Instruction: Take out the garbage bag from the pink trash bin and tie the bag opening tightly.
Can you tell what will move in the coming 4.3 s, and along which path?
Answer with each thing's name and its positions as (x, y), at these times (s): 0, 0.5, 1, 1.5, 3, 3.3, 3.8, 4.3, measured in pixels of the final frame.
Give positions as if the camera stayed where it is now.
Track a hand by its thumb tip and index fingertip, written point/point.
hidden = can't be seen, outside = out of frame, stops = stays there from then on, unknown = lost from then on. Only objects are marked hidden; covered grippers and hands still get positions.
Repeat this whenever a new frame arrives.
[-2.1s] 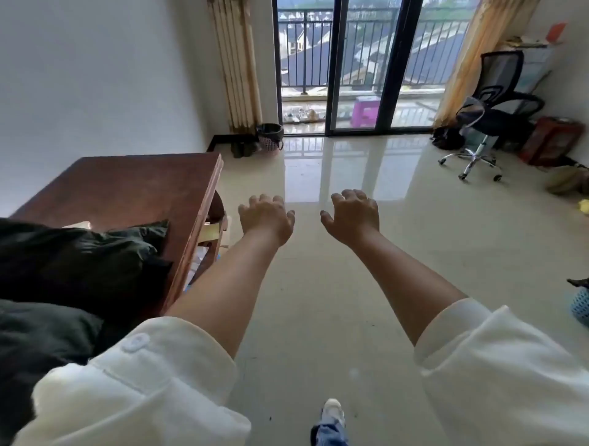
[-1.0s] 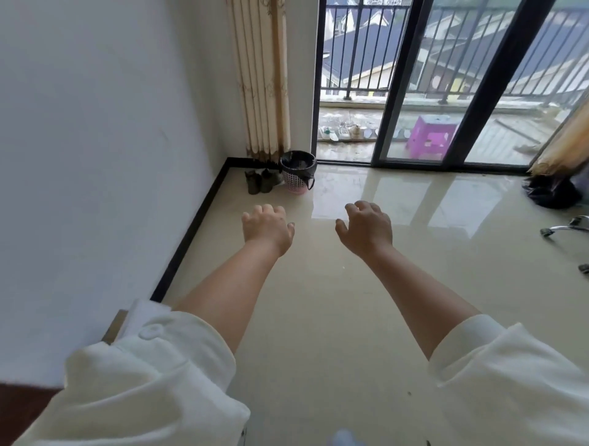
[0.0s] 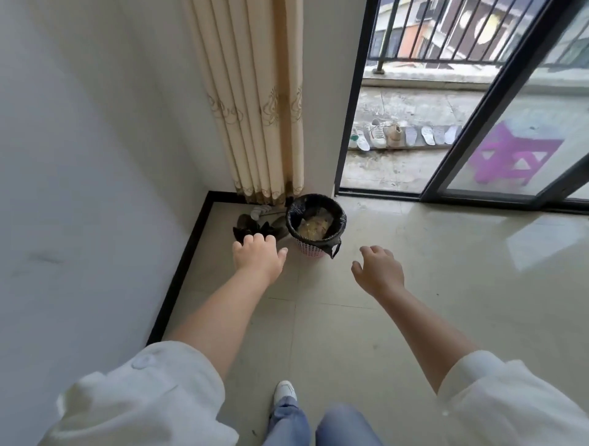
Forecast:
left hand: (282, 246)/(266, 244) (294, 212)/(286, 212) (302, 239)/(305, 233) (304, 230)/(304, 230) (290, 218)/(289, 216) (284, 207)/(282, 206) (309, 199)/(306, 199) (309, 206)/(296, 200)
right hand: (358, 261)/(362, 251) (329, 223)/(334, 220) (312, 245)/(311, 239) (318, 234)/(317, 235) (335, 240)/(340, 239) (336, 236)/(337, 242) (341, 201)/(343, 201) (347, 199)/(346, 207)

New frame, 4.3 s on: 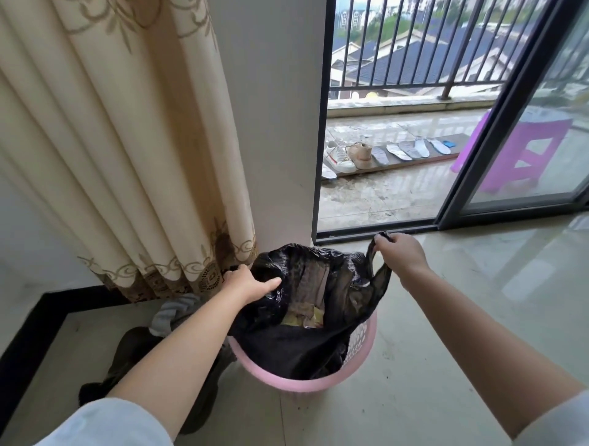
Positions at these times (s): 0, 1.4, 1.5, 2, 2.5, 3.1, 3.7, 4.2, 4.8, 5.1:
black garbage bag: (304, 311) (565, 366) (559, 410) outside outside outside outside stops
left hand: (280, 276)/(243, 268) outside outside/(579, 234) outside/(532, 402) (467, 366)/(474, 395) (442, 374)/(459, 382) (469, 417)/(468, 423) (461, 378)/(481, 414) (483, 440)/outside (473, 436)/(485, 440)
right hand: (377, 237)/(377, 257) outside outside (579, 440)/(572, 418) outside (527, 397)/(525, 398) (501, 414)/(505, 435) (492, 429)/outside (500, 442)/outside (503, 437)/outside

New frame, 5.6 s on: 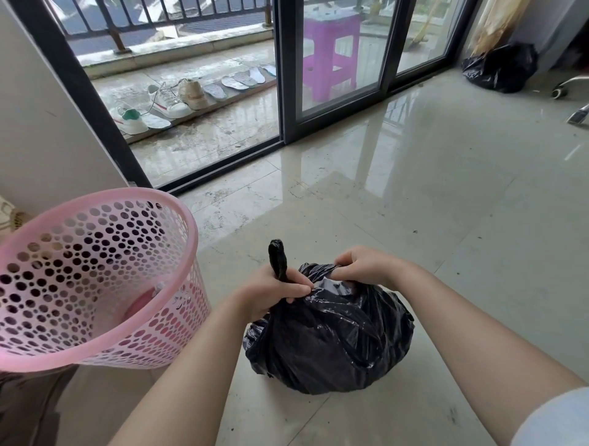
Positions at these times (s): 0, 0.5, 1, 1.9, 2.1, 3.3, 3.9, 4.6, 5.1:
black garbage bag: (329, 333) (328, 325) (329, 338) (331, 338) (331, 347) (313, 336) (319, 358) (319, 379) (325, 373)
left hand: (307, 294)/(310, 292) (279, 254)/(284, 244) (281, 273)/(275, 260) (260, 265)/(249, 299) (262, 284)/(248, 319) (258, 265)/(256, 296) (310, 264)/(324, 299) (336, 331)/(296, 316) (313, 295)/(319, 310)
right hand: (327, 277)/(339, 284) (324, 263)/(312, 271) (308, 274)/(305, 274) (387, 279)/(422, 302) (411, 288)/(431, 309) (351, 295)/(387, 318) (357, 297)/(369, 301) (376, 297)/(381, 302) (347, 295)/(323, 248)

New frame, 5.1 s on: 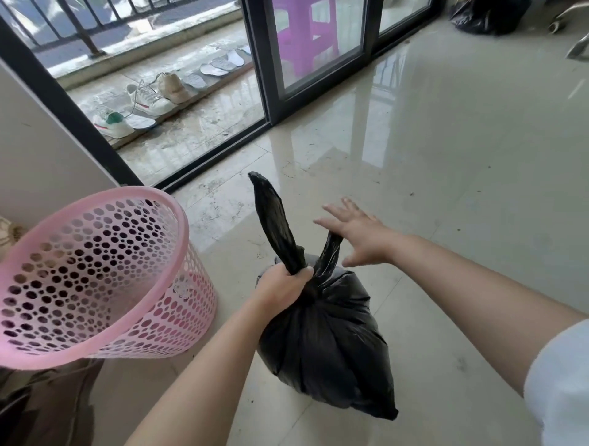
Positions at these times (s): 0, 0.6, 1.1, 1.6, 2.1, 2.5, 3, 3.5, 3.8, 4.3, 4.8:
black garbage bag: (327, 338) (324, 295) (338, 312) (310, 300) (325, 316) (310, 318) (313, 317) (310, 330) (312, 335) (312, 334) (311, 341)
left hand: (308, 268)/(315, 281) (295, 261)/(308, 282) (285, 263)/(300, 262) (292, 291)/(294, 277) (296, 285)/(295, 283) (262, 268)/(269, 261) (271, 274)/(275, 264) (284, 283)/(282, 277) (292, 287)/(288, 281) (273, 251)/(285, 272) (256, 260)/(250, 296)
right hand: (342, 263)/(314, 221) (317, 236)/(328, 240) (314, 246)/(329, 263) (327, 281)/(335, 288) (313, 270)/(300, 274) (299, 274)/(302, 282) (304, 275)/(307, 281) (309, 291)/(318, 294) (311, 264)/(302, 261) (310, 277)/(306, 275) (329, 291)/(330, 295)

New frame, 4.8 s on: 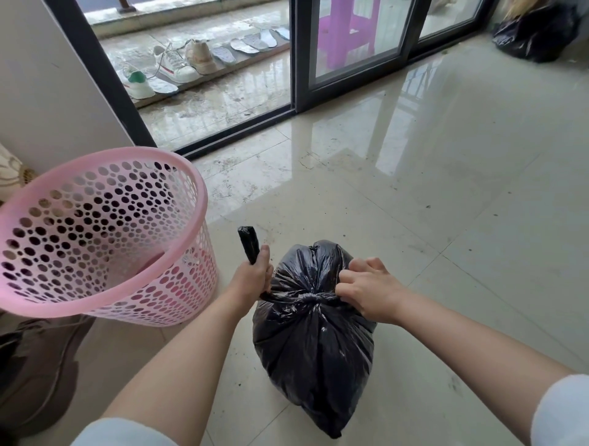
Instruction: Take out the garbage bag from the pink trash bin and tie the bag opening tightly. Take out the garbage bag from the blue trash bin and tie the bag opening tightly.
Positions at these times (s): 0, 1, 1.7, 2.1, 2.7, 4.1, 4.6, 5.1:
black garbage bag: (314, 336) (318, 316) outside hidden hidden outside outside outside
left hand: (270, 245)/(262, 280) (348, 162)/(335, 173) unknown
right hand: (339, 289)/(338, 293) (371, 210)/(375, 197) unknown

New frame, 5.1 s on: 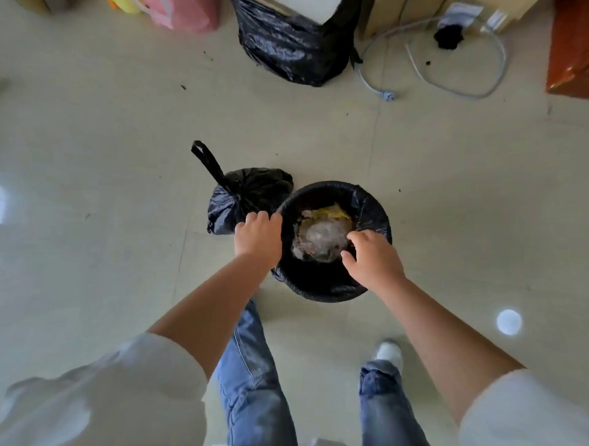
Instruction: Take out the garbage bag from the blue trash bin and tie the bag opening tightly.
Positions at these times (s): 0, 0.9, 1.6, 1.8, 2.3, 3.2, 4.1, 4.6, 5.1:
black garbage bag: (331, 241) (331, 241) (331, 236) (330, 237) (330, 236) (322, 228) (336, 238) (323, 251) (238, 309)
left hand: (271, 235)/(271, 223) (321, 300)/(320, 289) (314, 281)/(310, 278) (322, 288)/(312, 282) (297, 288)/(296, 294) (249, 289)/(250, 276) (296, 229)/(299, 249) (163, 312)/(154, 305) (76, 419)/outside
right hand: (343, 247)/(349, 235) (342, 301)/(342, 294) (333, 286)/(337, 272) (351, 283)/(352, 272) (370, 273)/(366, 267) (393, 261)/(393, 245) (397, 202)/(400, 213) (341, 189)/(322, 195) (151, 345)/(141, 402)

